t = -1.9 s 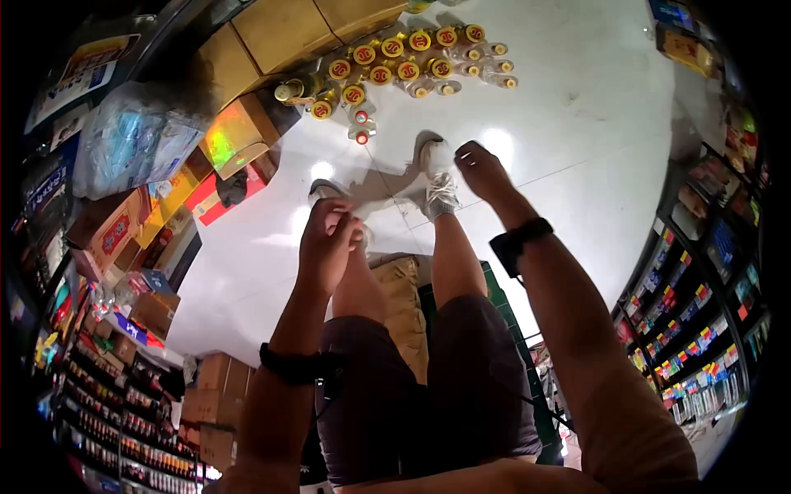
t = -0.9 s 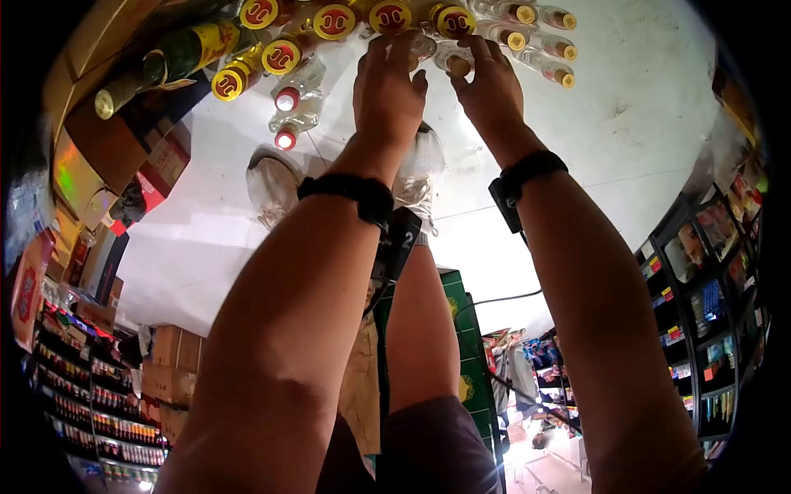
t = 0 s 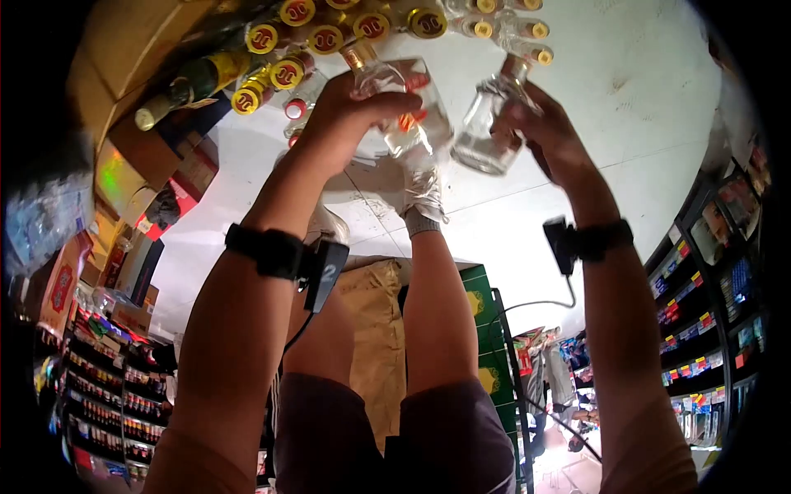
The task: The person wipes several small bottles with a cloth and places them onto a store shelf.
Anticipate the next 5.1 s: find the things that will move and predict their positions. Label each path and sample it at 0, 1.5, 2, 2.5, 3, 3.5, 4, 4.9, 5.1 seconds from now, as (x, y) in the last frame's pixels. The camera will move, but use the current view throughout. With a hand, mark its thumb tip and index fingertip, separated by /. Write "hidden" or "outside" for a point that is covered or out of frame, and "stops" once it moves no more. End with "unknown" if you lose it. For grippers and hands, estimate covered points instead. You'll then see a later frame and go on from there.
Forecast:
clear gold-capped liquor bottle: (400, 104) hidden outside outside hidden hidden hidden hidden hidden

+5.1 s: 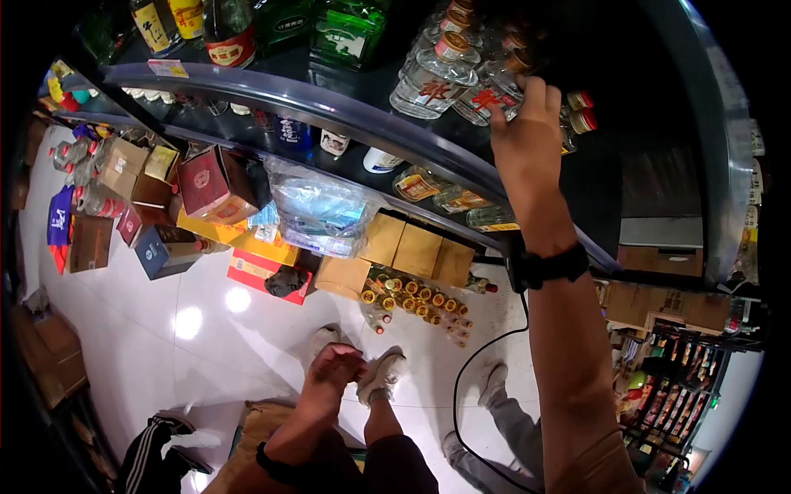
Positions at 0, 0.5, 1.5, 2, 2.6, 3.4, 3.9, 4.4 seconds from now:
clear gold-capped liquor bottle: hidden hidden (454, 331) (448, 330) (456, 348) (418, 361) (345, 375) (324, 369)
clear gold-capped liquor bottle: hidden hidden (462, 342) (459, 343) (470, 368) (598, 306) (525, 111) (500, 92)
left hand: (351, 355)/(355, 351) (356, 359)/(371, 360) (445, 338)/(452, 326) (446, 334)/(452, 325) (457, 345)/(457, 336) (410, 355)/(420, 346) (331, 370)/(348, 358) (313, 369)/(331, 352)
right hand: (501, 104)/(522, 77) (472, 313)/(467, 298) (460, 354)/(474, 344) (455, 344)/(462, 338) (484, 363)/(473, 358) (564, 324)/(589, 287) (500, 123)/(538, 100) (484, 97)/(520, 79)

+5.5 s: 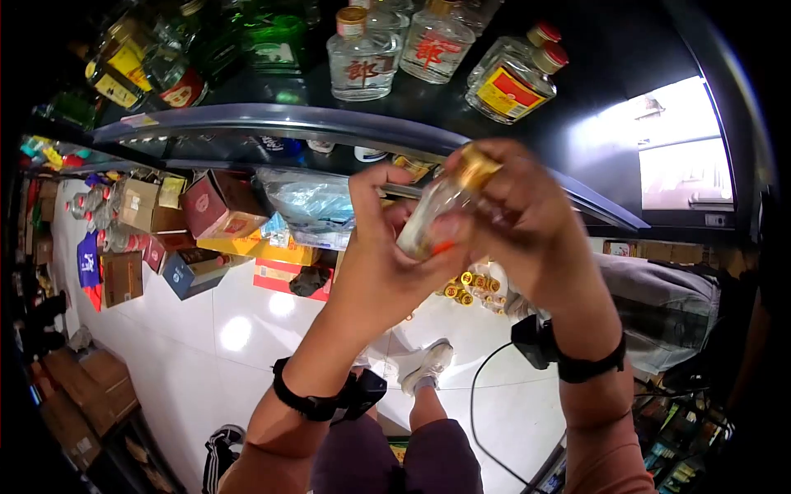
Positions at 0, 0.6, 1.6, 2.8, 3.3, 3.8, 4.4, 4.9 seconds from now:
clear gold-capped liquor bottle: (442, 210) (423, 70) (431, 49) (431, 49) (431, 49) (431, 49) (431, 49) hidden
clear gold-capped liquor bottle: hidden hidden hidden hidden hidden (509, 101) (431, 71) (427, 70)
left hand: (468, 246)/(406, 178) (371, 312)/(350, 280) (369, 330)/(356, 303) (355, 101)/(298, 27) (388, 71)/(326, 2) (378, 85)/(311, 8) (340, 260)/(286, 202) (405, 295)/(374, 239)
right hand: (445, 223)/(461, 161) (410, 68)/(427, 23) (444, 41)/(417, 3) (506, 1)/outside (565, 31)/(558, 11) (501, 121)/(514, 48) (433, 80)/(448, 34) (524, 118)/(597, 71)

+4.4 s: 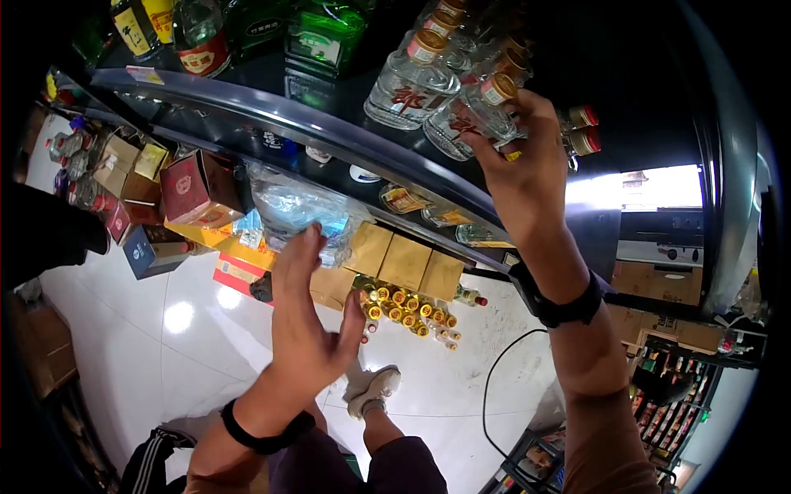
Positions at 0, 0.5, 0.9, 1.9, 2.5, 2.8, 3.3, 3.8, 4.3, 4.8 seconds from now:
clear gold-capped liquor bottle: hidden hidden hidden (477, 344) hidden hidden hidden (452, 369) (442, 417) (329, 425)
pair of clear gold-capped bottles: hidden (450, 338) (450, 338) (450, 338) (452, 341) (451, 343) (459, 353) (518, 375) (632, 274) (534, 116)
flat bottle with yellow label: (539, 153) (539, 153) (535, 148) hidden hidden hidden hidden hidden (579, 177) (579, 177)
left hand: (343, 293)/(306, 226) (399, 336)/(385, 280) (414, 365)/(412, 329) (417, 384)/(415, 372) (441, 336)/(446, 330) (443, 329)/(443, 327) (448, 343)/(455, 336) (437, 377)/(436, 357) (431, 424)/(423, 398) (329, 436)/(318, 409)
right hand: (475, 132)/(509, 93) (544, 189)/(618, 160) (530, 158)/(556, 109) (505, 354)/(518, 344) (447, 347)/(455, 330) (447, 345)/(453, 333) (453, 354)/(460, 346) (520, 388)/(518, 366) (618, 269)/(622, 235) (524, 119)/(529, 108)

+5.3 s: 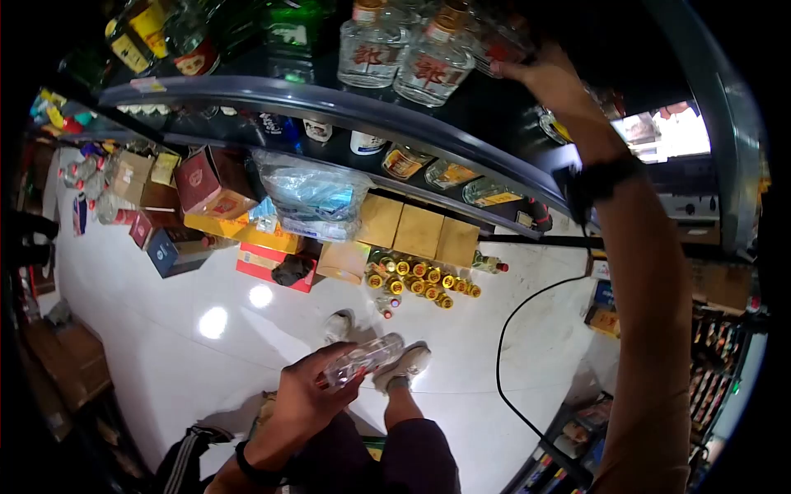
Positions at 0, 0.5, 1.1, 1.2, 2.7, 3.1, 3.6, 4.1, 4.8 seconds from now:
clear gold-capped liquor bottle: (362, 361) (547, 110) (511, 74) (516, 67) hidden hidden hidden hidden hidden
pair of clear gold-capped bottles: (501, 43) (571, 61) hidden hidden hidden hidden hidden hidden hidden
left hand: (360, 378)/(350, 346) (549, 125)/(567, 97) (511, 64)/(534, 55) (517, 62)/(537, 56) (531, 37)/(532, 25) (466, 39)/(485, 34) (531, 165)/(530, 148) (368, 363)/(364, 345) (381, 311)/(380, 298)
right hand: (494, 62)/(518, 27) (519, 330)/(534, 304) (516, 377)/(530, 357) (514, 379)/(526, 358) (499, 381)/(511, 362) (499, 376)/(507, 360) (472, 395)/(474, 384) (437, 384)/(440, 378) (397, 307)/(394, 295)

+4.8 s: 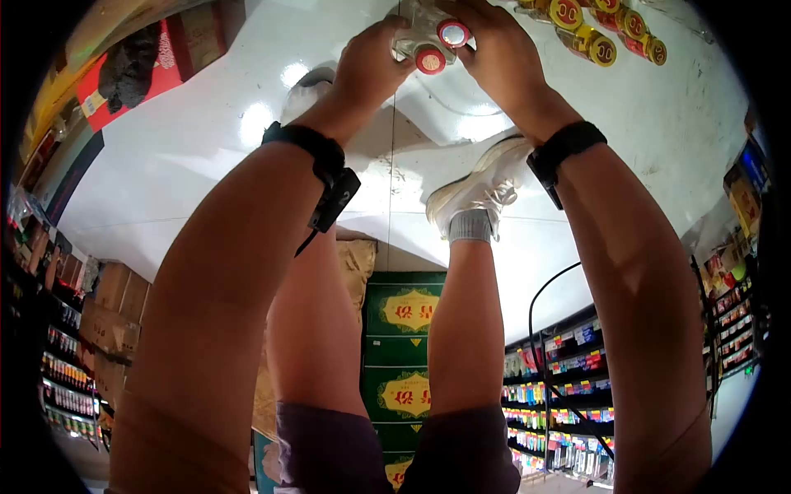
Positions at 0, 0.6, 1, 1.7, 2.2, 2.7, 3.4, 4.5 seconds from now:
flat bottle with yellow label: (423, 52) (397, 172) hidden hidden hidden hidden hidden hidden
red-capped bottle with dark red label: (445, 25) (594, 147) hidden hidden hidden hidden hidden hidden
left hand: (416, 56)/(407, 21) (395, 225)/(429, 145) unknown
right hand: (461, 41)/(444, 2) (625, 119)/(569, 82) unknown

